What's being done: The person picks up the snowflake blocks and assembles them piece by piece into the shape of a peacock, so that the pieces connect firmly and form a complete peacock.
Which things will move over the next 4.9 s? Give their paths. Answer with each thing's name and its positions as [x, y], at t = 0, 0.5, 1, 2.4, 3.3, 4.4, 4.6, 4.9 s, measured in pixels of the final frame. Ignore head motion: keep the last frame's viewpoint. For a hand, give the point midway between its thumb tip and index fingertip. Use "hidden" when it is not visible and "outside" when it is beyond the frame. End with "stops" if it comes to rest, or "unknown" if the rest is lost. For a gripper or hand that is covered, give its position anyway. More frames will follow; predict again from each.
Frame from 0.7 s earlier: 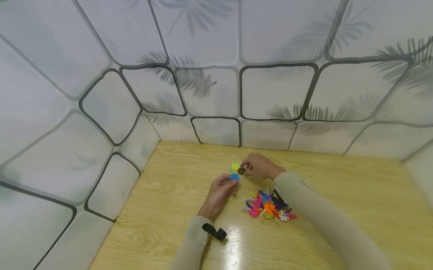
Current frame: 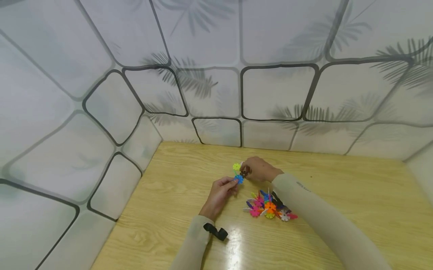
white snowflake block: [244, 164] [244, 164] [244, 164] [244, 164] [252, 175] [239, 179] stops
right hand: [243, 174] [248, 176] [245, 180] [245, 164] [252, 175] [242, 182] [242, 182] [249, 179]

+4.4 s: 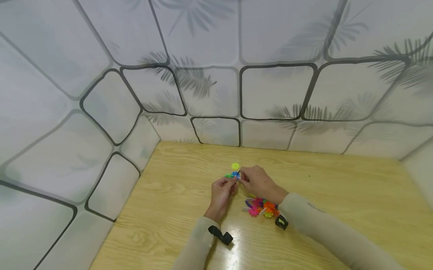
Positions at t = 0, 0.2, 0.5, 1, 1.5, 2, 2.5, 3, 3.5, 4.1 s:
blue snowflake block: [235, 175] [236, 175] [235, 174] [237, 176] [240, 178] [243, 182] [245, 184] [246, 187] stops
green snowflake block: [229, 176] [228, 176] [227, 175] [229, 175] [233, 177] [238, 177] [240, 179] [242, 181] stops
brown snowflake block: hidden hidden [240, 170] [244, 173] [246, 179] [249, 185] [250, 187] [251, 191] stops
white snowflake block: [238, 178] [238, 179] [239, 181] [240, 184] [243, 186] [241, 188] hidden hidden hidden hidden
yellow snowflake block: [235, 167] [235, 167] [235, 167] [235, 167] [242, 170] [245, 168] [246, 173] [248, 175] stops
right hand: [241, 182] [241, 182] [248, 178] [237, 163] [240, 172] [244, 165] [245, 169] [246, 171] stops

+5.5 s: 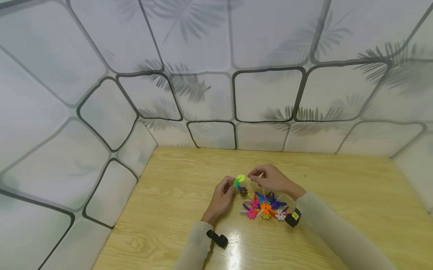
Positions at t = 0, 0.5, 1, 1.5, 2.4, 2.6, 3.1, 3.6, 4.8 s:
green snowflake block: [237, 183] [237, 183] [240, 185] [241, 186] hidden hidden hidden hidden [250, 194]
brown snowflake block: [244, 191] [243, 192] [244, 193] [244, 194] hidden hidden hidden hidden [255, 203]
yellow snowflake block: [241, 178] [240, 178] [242, 180] [243, 181] [249, 186] [250, 186] [250, 186] [249, 186] [258, 195]
multicolored snowflake block fan: [266, 207] [266, 207] [266, 208] [264, 209] [259, 210] [260, 210] [259, 210] [258, 210] [269, 199]
left hand: [237, 184] [236, 184] [238, 186] [239, 186] [246, 192] [246, 192] [247, 193] [246, 192] [252, 196]
right hand: [249, 177] [258, 189] [261, 192] [262, 190] [255, 191] [258, 192] [259, 201] [261, 202] [277, 196]

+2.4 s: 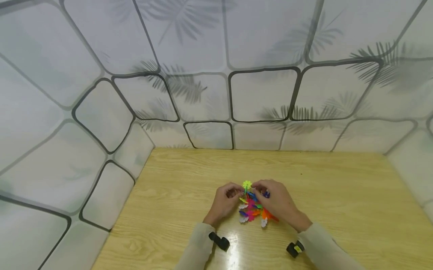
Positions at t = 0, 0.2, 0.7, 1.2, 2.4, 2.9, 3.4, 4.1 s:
yellow snowflake block: [247, 185] [247, 185] [248, 186] [247, 186] [255, 194] [257, 196] [259, 196] [261, 199]
multicolored snowflake block fan: [257, 208] [257, 209] [256, 209] [256, 209] [267, 198] [268, 199] [269, 200] [270, 202]
left hand: [244, 192] [244, 192] [244, 192] [244, 192] [250, 195] [252, 198] [254, 198] [255, 202]
right hand: [252, 190] [256, 191] [257, 200] [259, 201] [274, 195] [276, 195] [278, 198] [280, 201]

